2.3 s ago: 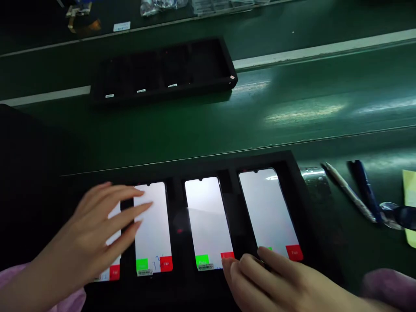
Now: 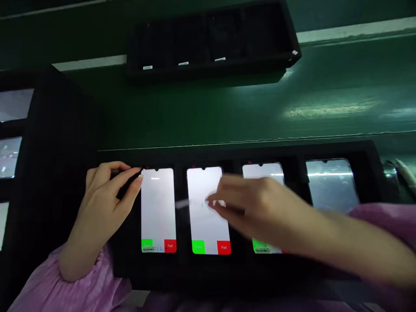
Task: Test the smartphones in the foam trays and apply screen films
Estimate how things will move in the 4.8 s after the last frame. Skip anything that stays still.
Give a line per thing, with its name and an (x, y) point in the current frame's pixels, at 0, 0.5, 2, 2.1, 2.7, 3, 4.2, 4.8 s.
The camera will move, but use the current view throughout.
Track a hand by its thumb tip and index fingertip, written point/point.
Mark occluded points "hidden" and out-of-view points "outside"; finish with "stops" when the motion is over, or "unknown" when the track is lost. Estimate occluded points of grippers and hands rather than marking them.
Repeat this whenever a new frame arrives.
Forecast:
clear screen film with label: (195, 212) (210, 149) (215, 206) (215, 206) (215, 206) (215, 206) (215, 206) hidden
clear screen film with label: (158, 211) (158, 211) (129, 237) (135, 224) (143, 168) (151, 145) (142, 216) hidden
left hand: (138, 181)/(140, 171) (143, 178)/(143, 169) (89, 236)/(97, 231) (98, 216)/(104, 212) (109, 193)/(117, 177) (103, 194)/(117, 177) (116, 219)/(107, 184) (140, 280)/(136, 266)
right hand: (218, 199)/(213, 208) (227, 152)/(232, 152) unknown

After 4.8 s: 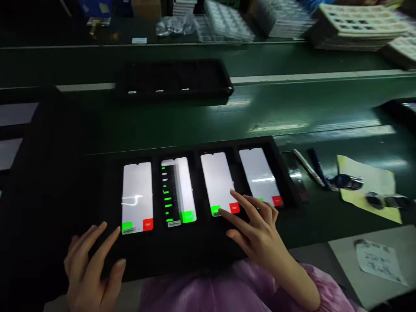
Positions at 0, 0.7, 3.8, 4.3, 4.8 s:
left hand: (121, 251)/(119, 229) (166, 200)/(160, 180) (127, 205)/(116, 190) (127, 222)/(91, 196) (153, 232)/(135, 212)
right hand: (234, 225)/(226, 212) (226, 184)/(219, 172) unknown

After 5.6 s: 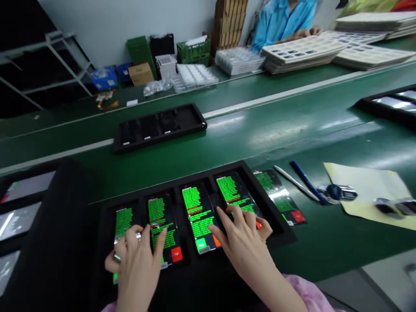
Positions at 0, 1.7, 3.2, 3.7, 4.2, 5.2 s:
black smartphone: (124, 230) (124, 230) (124, 230) (124, 230) (124, 240) (164, 224)
black smartphone: (164, 230) (143, 132) (179, 112) (179, 118) stops
black smartphone: (200, 218) (183, 113) hidden (192, 118) stops
black smartphone: (281, 197) hidden hidden (277, 193) (254, 200) (201, 216)
left hand: (158, 232)/(148, 227) (125, 122)/(140, 122) (163, 136)/(171, 130) unknown
right hand: (210, 223)/(216, 209) (184, 94)/(177, 101) (178, 109)/(181, 106) (265, 189)/(273, 168) unknown

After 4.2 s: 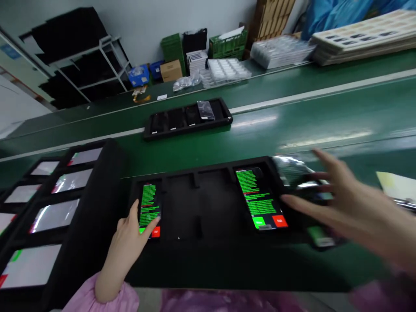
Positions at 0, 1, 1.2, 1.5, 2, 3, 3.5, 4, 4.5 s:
black smartphone: (150, 210) (184, 203) stops
black smartphone: (280, 199) (220, 202) stops
left hand: (156, 218)/(138, 201) (193, 211)/(172, 187) (179, 221)/(184, 206) (213, 218)/(216, 203) (170, 246)/(178, 229) (164, 218)/(163, 199) (171, 225)/(168, 206) (177, 226)/(176, 210) (177, 237)/(179, 222)

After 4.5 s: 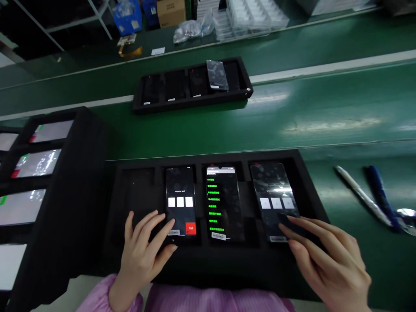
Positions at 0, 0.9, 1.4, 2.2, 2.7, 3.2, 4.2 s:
left hand: (169, 239)/(171, 222) (173, 241)/(176, 222) (174, 238)/(176, 220) (173, 231)/(156, 204) (171, 227)/(160, 211) (229, 245)/(205, 211) (160, 238)/(153, 221)
right hand: (290, 234)/(282, 229) (292, 233)/(279, 224) (233, 232)/(228, 211) (234, 240)/(230, 226) (234, 238)/(230, 226) (236, 240)/(231, 227) (350, 257)/(322, 228)

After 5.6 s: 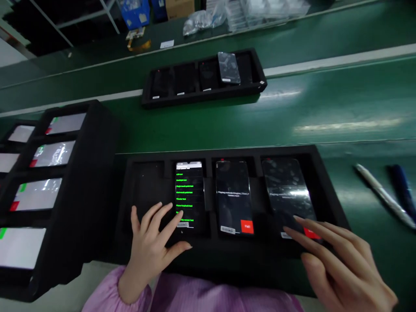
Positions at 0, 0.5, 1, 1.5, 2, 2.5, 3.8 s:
left hand: (184, 240)/(178, 216) (186, 160)/(182, 168) (189, 162)/(187, 168) (192, 165)/(190, 168) (188, 164)/(188, 167) (188, 165)/(189, 167) (186, 162)/(188, 163)
right hand: (309, 247)/(298, 229) (285, 156)/(280, 159) (265, 167)/(262, 163) (234, 162)/(240, 164) (240, 162)/(242, 164) (238, 165)/(242, 165) (243, 162)/(245, 162)

